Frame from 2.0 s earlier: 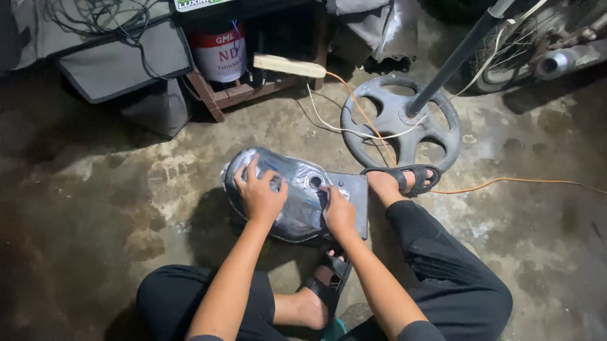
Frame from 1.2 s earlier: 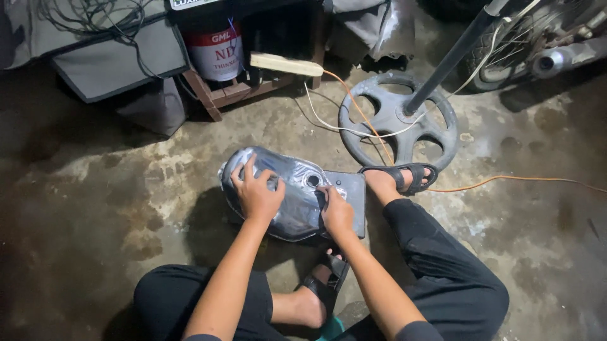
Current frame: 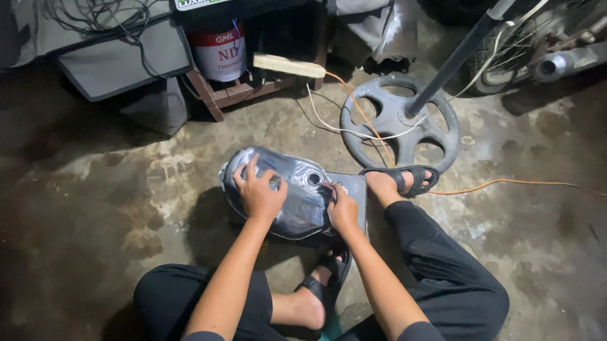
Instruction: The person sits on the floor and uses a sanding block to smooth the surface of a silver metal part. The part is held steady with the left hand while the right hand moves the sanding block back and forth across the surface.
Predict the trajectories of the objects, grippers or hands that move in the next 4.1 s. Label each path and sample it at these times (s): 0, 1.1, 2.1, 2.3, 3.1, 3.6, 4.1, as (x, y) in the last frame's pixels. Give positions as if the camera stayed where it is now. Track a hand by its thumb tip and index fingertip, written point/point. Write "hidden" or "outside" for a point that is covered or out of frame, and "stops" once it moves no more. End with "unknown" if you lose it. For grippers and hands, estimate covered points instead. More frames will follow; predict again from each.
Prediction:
silver metal fuel tank: (280, 193) (283, 195) (292, 191) stops
reddish-brown sanding block: (328, 193) (338, 194) (360, 188) (359, 198) (367, 214) (364, 216) (348, 220)
left hand: (278, 182)/(274, 180) (282, 182)/(278, 181) (339, 196)/(336, 184) (357, 202)/(344, 189) (360, 206)/(348, 200) (356, 205)/(350, 199) (344, 202)/(340, 202)
right hand: (331, 195)/(328, 184) (337, 198)/(343, 185) (370, 190)/(361, 186) (362, 197)/(355, 186) (356, 218)/(365, 218) (354, 210)/(361, 216) (344, 212)/(345, 218)

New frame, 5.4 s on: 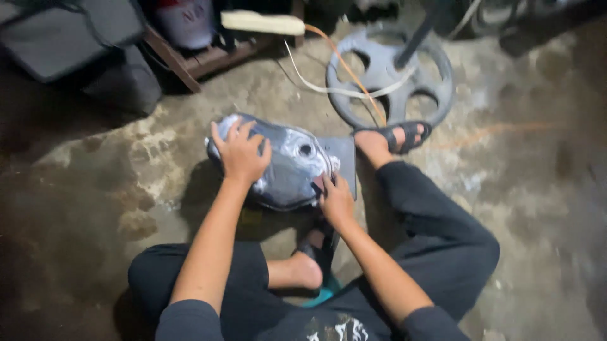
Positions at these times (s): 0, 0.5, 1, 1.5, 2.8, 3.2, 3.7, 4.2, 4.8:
reddish-brown sanding block: (321, 184) (324, 184) (323, 168) (324, 175) (327, 167) (321, 174) stops
left hand: (267, 141)/(261, 141) (275, 142)/(273, 143) (283, 151)/(278, 150) (288, 165)/(276, 167) stops
right hand: (323, 194)/(323, 174) (322, 192)/(331, 177) (320, 176)/(327, 160) (325, 184)/(327, 169) (329, 175)/(332, 165) (320, 185)/(329, 167) (321, 186)/(328, 169) (313, 189)/(324, 169) (318, 184)/(326, 168)

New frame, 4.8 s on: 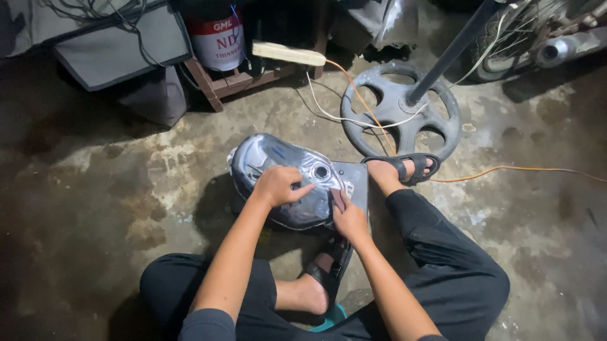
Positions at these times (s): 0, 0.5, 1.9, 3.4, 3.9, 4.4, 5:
reddish-brown sanding block: (338, 199) (339, 194) (341, 197) (339, 186) (339, 184) (342, 178) (343, 169)
right hand: (335, 206)/(341, 191) (337, 202)/(341, 186) (342, 205)/(344, 191) (338, 195)/(343, 179) (341, 194)/(343, 178) (343, 185)/(342, 170) (340, 177)/(337, 163)

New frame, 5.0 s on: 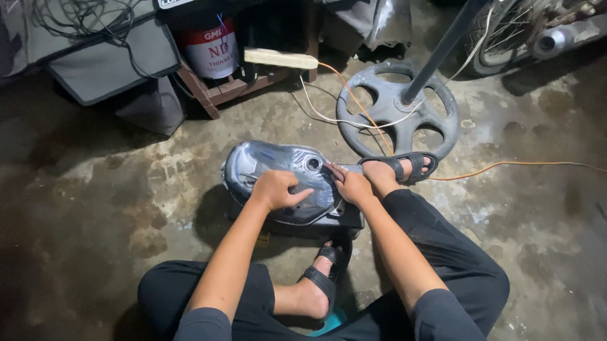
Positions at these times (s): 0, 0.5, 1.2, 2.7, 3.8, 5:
reddish-brown sanding block: (335, 170) (350, 154) (359, 204) (349, 181) (349, 189) (353, 175)
right hand: (331, 179)/(329, 165) (345, 159)/(354, 167) (363, 201)/(362, 203) (340, 180)/(353, 182) (338, 186)/(351, 191) (344, 174)/(355, 177)

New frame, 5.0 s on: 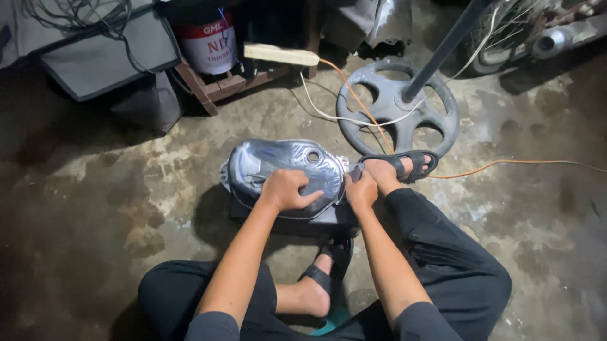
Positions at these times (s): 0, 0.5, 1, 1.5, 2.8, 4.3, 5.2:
reddish-brown sanding block: (356, 174) (354, 183) (356, 193) (357, 196) (360, 184) stops
left hand: (321, 195)/(298, 192) (322, 194)/(301, 191) (321, 196)/(300, 194) (324, 201)/(302, 197) (326, 203)/(303, 198) (325, 201)/(304, 197) (271, 173)/(260, 177)
right hand: (347, 173)/(358, 176) (344, 181)/(358, 184) (346, 192)/(358, 193) (348, 196)/(360, 197) (352, 183)/(364, 183) stops

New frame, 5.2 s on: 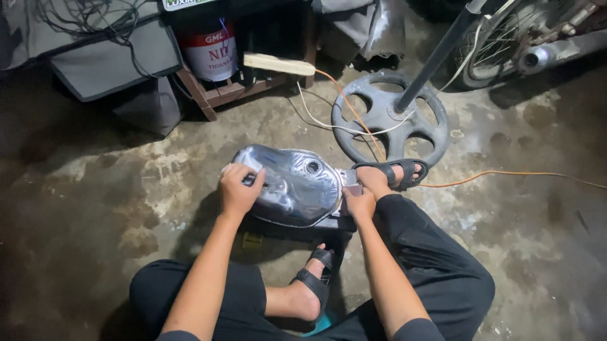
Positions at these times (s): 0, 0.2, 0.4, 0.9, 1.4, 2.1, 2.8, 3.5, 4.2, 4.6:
silver metal fuel tank: (285, 186) (283, 186) (268, 194) (265, 191) (265, 188) (263, 187) (263, 194) (266, 194) (260, 186) (257, 183)
reddish-brown sanding block: (353, 191) (351, 190) (337, 186) (345, 197) (333, 189) (329, 184) (332, 185) (336, 198) (330, 196) (327, 188)
left hand: (266, 172)/(255, 175) (266, 172)/(256, 185) (247, 185)/(240, 199) (294, 193)/(281, 191) (297, 198)/(279, 203) (297, 202)/(277, 206) (294, 204)/(275, 204) (292, 205)/(281, 197) (285, 209)/(279, 190) (285, 208)/(278, 193)
right hand: (345, 188)/(359, 188) (343, 187)/(358, 186) (329, 186)/(343, 184) (336, 193)/(350, 195) (324, 187)/(336, 188) (325, 187)/(333, 188) (325, 187)/(335, 186) (329, 196)/(337, 200) (323, 193)/(331, 197) (321, 188)/(329, 191)

